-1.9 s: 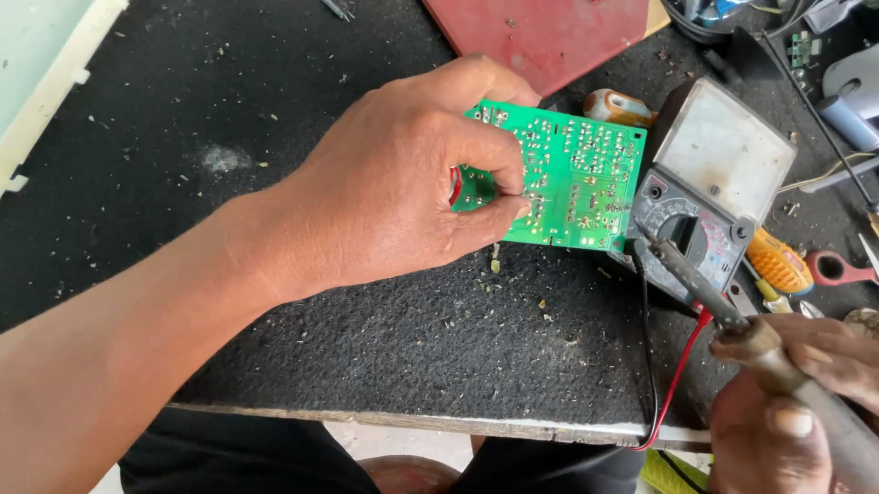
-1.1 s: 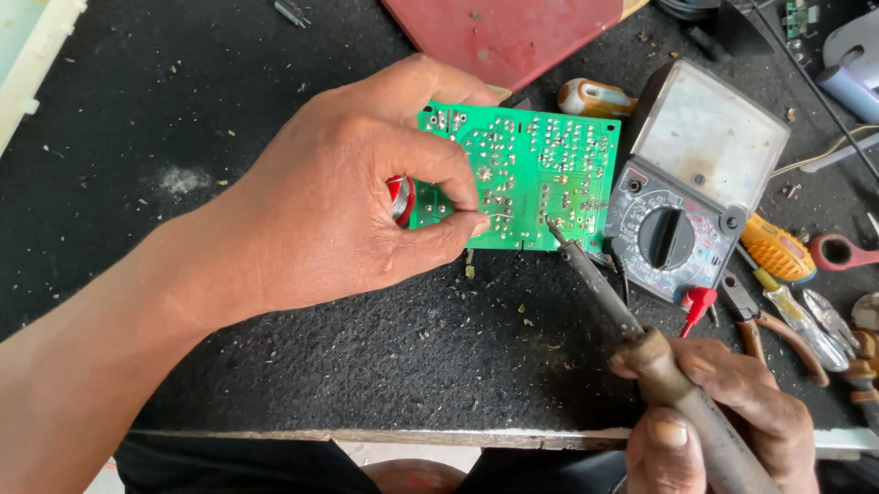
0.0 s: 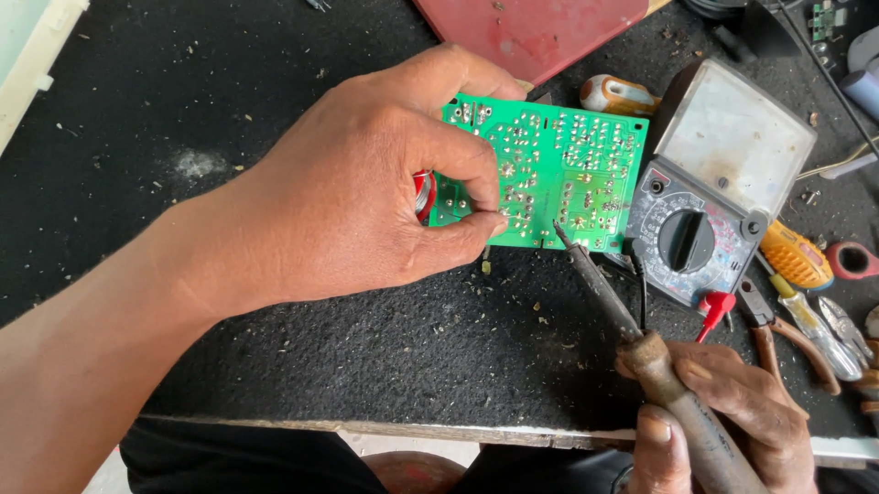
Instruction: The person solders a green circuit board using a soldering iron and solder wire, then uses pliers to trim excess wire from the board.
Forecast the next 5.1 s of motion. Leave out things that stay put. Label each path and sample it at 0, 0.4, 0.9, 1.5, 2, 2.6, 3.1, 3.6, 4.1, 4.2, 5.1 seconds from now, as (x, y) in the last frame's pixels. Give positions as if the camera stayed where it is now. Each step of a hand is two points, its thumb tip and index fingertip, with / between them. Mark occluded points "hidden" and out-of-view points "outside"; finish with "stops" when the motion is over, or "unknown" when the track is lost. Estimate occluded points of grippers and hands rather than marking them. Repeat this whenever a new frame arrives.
green circuit board: (544, 174) (541, 173) (541, 175) (542, 174) (541, 173) (538, 172) (540, 171) (536, 159) (537, 160) (536, 160) (519, 162)
soldering iron with wooden handle: (651, 364) (636, 354) (628, 348) (628, 349) (625, 349) (625, 349) (771, 366) (739, 342) (732, 338) (729, 337) (736, 346)
red spool of solder wire: (424, 195) (425, 197) (429, 197) (430, 198) (429, 197) (426, 193) (423, 182) (397, 139) (392, 135) (389, 141) (352, 119)
left hand: (494, 221)/(472, 233) (484, 218)/(460, 237) (488, 221)/(463, 236) (485, 218)/(461, 232) (490, 218)/(463, 233) (486, 215)/(461, 226) (498, 211)/(479, 213) (491, 166)/(472, 177) (480, 168)/(456, 131) (463, 183)/(451, 114) (473, 103)/(488, 73)
right hand: (665, 409)/(690, 369) (641, 398)/(678, 360) (631, 396)/(673, 359) (636, 392)/(673, 358) (632, 395)/(673, 361) (631, 398)/(672, 361) (790, 457)/(834, 387) (748, 410)/(799, 357) (740, 407)/(780, 360) (738, 407)/(780, 359) (742, 423)/(784, 366)

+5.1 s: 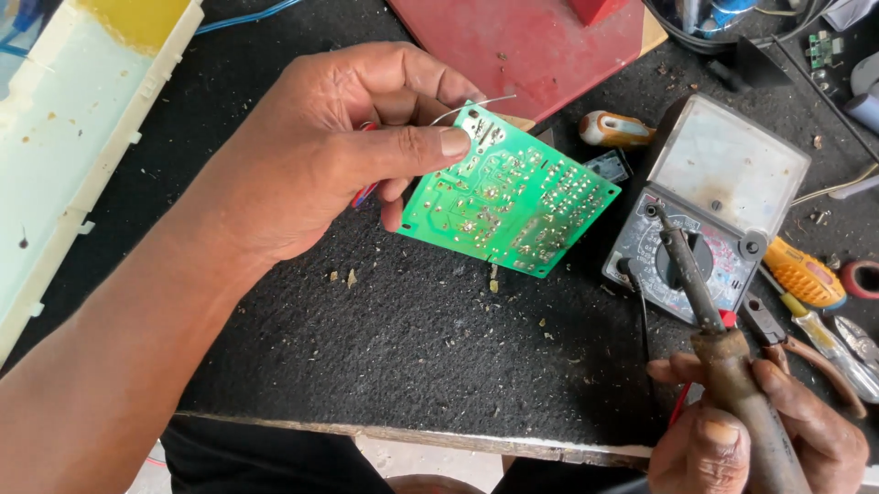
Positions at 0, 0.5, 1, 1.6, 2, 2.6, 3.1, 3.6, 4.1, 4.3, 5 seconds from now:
green circuit board: (505, 192) (501, 240) (503, 247) (536, 250) (525, 236) (532, 237) (532, 237) (532, 237) (532, 237) (531, 236) (536, 243)
soldering iron with wooden handle: (725, 358) (723, 355) (725, 350) (732, 346) (757, 344) (784, 357) (714, 454) (714, 431) (756, 397) (763, 405) (669, 400)
red spool of solder wire: (365, 162) (382, 147) (392, 150) (453, 141) (436, 137) (408, 129) (561, 483) (528, 467) (435, 193) (445, 143) (444, 206)
left hand: (462, 147)/(477, 121) (476, 163)/(501, 147) (482, 161)/(509, 130) (551, 163)/(560, 140) (518, 146)/(523, 136) (515, 82)/(483, 122) (649, 464)/(611, 467) (614, 467)/(609, 456) (531, 213)/(508, 222) (511, 184)/(495, 188) (506, 251)/(475, 251)
right hand: (729, 430)/(775, 378) (726, 413)/(772, 372) (715, 410)/(775, 370) (718, 415)/(773, 378) (722, 431)/(785, 379) (749, 454)/(816, 403) outside/(635, 447) (651, 484)/(722, 493) (703, 433)/(664, 389) (764, 454)/(719, 405) (693, 480)/(715, 396)

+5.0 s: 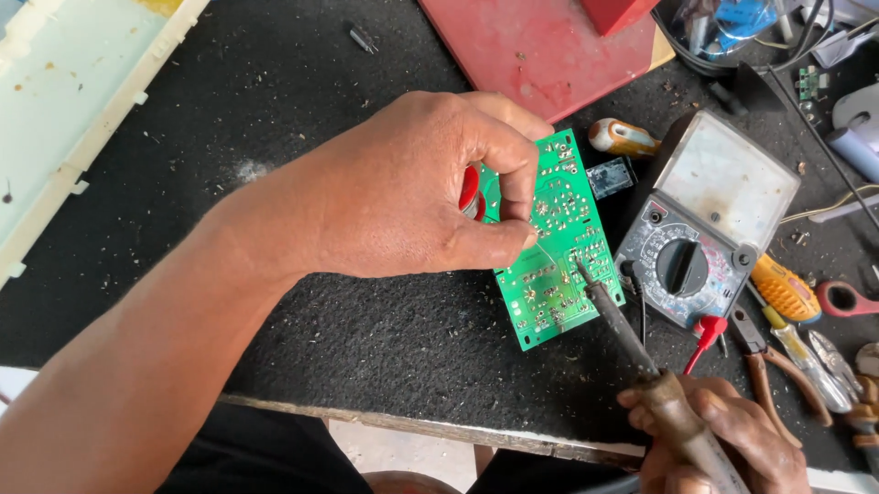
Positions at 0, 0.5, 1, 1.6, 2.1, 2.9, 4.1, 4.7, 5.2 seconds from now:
soldering iron with wooden handle: (668, 399) (665, 402) (645, 401) (638, 396) stops
red spool of solder wire: (471, 193) (469, 199) (471, 203) (472, 205) stops
left hand: (530, 242)/(500, 240) (520, 247)/(502, 250) (520, 254)/(494, 252) (515, 257)/(492, 255) stops
right hand: (691, 476)/(711, 397) (694, 484)/(700, 405) (671, 473)/(673, 404) (662, 464)/(669, 407) (662, 463)/(676, 408) (654, 462)/(676, 411) (656, 468)/(676, 415) (658, 456)/(673, 410) (659, 455)/(676, 407)

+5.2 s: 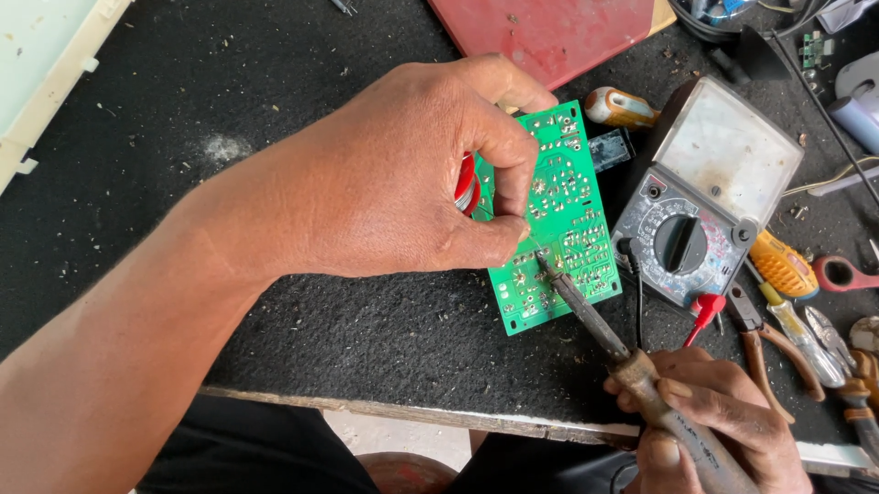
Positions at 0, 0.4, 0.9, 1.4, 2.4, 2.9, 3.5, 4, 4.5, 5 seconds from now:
soldering iron with wooden handle: (639, 376) (655, 382) (640, 379) (642, 380) (645, 384) (644, 381) (659, 395) (651, 389) (653, 389) (641, 384)
left hand: (504, 233)/(490, 235) (506, 232)/(491, 238) (503, 235)/(492, 241) (506, 236)/(492, 242) (507, 235)/(492, 242) (519, 236)/(492, 244) stops
right hand: (659, 438)/(677, 390) (673, 455)/(656, 393) (660, 439)/(680, 393) (663, 444)/(681, 394) (659, 450)/(677, 396) (667, 441)/(684, 395) (693, 472)/(709, 406) (679, 461)/(690, 398) (682, 461)/(690, 400) (665, 445)/(679, 396)

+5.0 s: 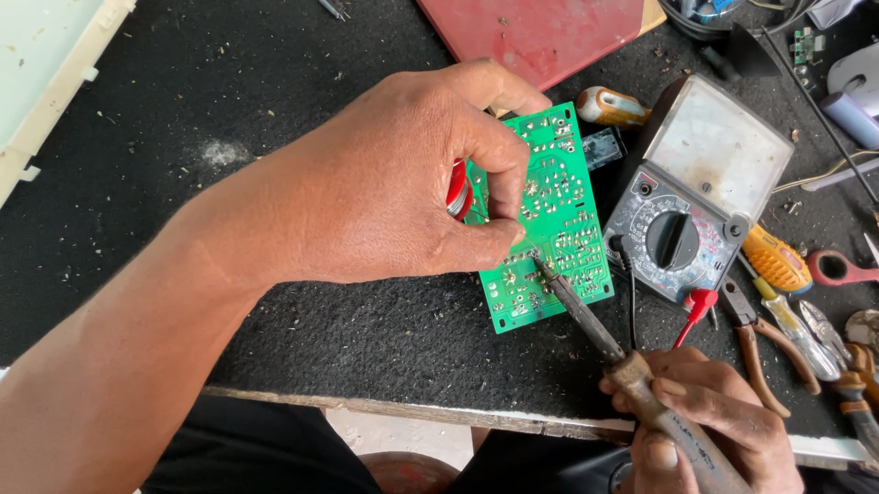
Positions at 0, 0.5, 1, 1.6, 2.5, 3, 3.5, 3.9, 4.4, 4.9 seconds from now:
green circuit board: (538, 218) (539, 217) (538, 218) (540, 220) (529, 217) (518, 219) (519, 218) (515, 213) (521, 220) (527, 219)
soldering iron with wooden handle: (633, 377) (631, 375) (651, 381) (630, 376) (653, 385) (654, 389) (646, 390) (645, 380) (661, 385) (692, 378)
red spool of solder wire: (459, 191) (460, 190) (460, 189) (460, 184) (443, 128) (444, 114) (441, 109) (435, 108) (444, 116) (446, 116)
left hand: (506, 237)/(483, 240) (512, 239)/(486, 239) (513, 231)/(492, 234) (514, 224)/(496, 224) (517, 164)/(502, 162) (522, 161)/(505, 144) (522, 156)/(520, 121) (504, 141)/(504, 126) (512, 154)/(531, 132) (524, 147)/(537, 136)
right hand: (657, 437)/(671, 389) (656, 440)/(675, 393) (681, 455)/(685, 392) (655, 437)/(673, 388) (681, 455)/(683, 397) (660, 429)/(686, 395) (657, 429)/(678, 392) (656, 419)/(677, 385) (679, 436)/(698, 389) (717, 430)/(733, 392)

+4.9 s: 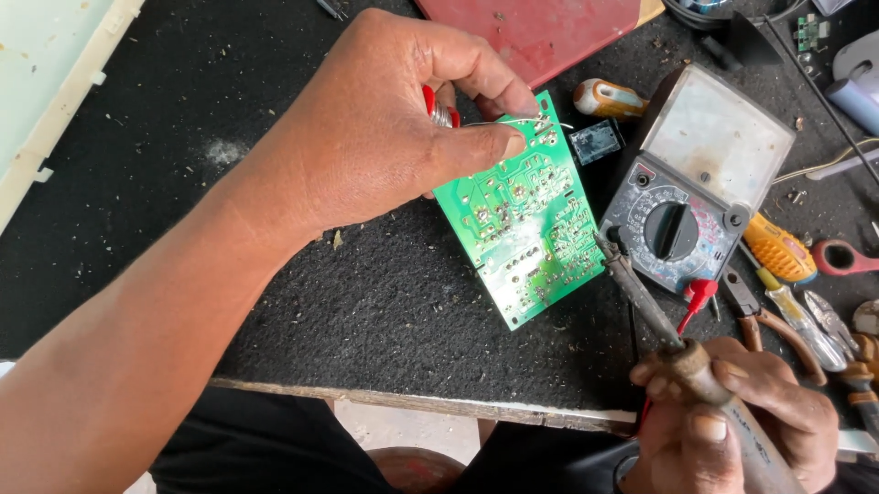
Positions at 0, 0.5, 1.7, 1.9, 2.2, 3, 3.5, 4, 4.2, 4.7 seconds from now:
soldering iron with wooden handle: (691, 366) (645, 369) (622, 367) (621, 365) (620, 365) (633, 367) (628, 362) stops
red spool of solder wire: (441, 110) (438, 108) (424, 98) stops
left hand: (518, 139)/(531, 128) (515, 137)/(529, 125) (504, 136)/(517, 106) stops
right hand: (715, 416)/(732, 380) (660, 411)/(689, 382) (621, 409)/(667, 391) (620, 407)/(663, 389) (621, 405)/(666, 390) (642, 411)/(678, 385) (638, 405)/(673, 377) (631, 402)/(671, 382) (630, 401)/(675, 386) (637, 402)/(670, 373)

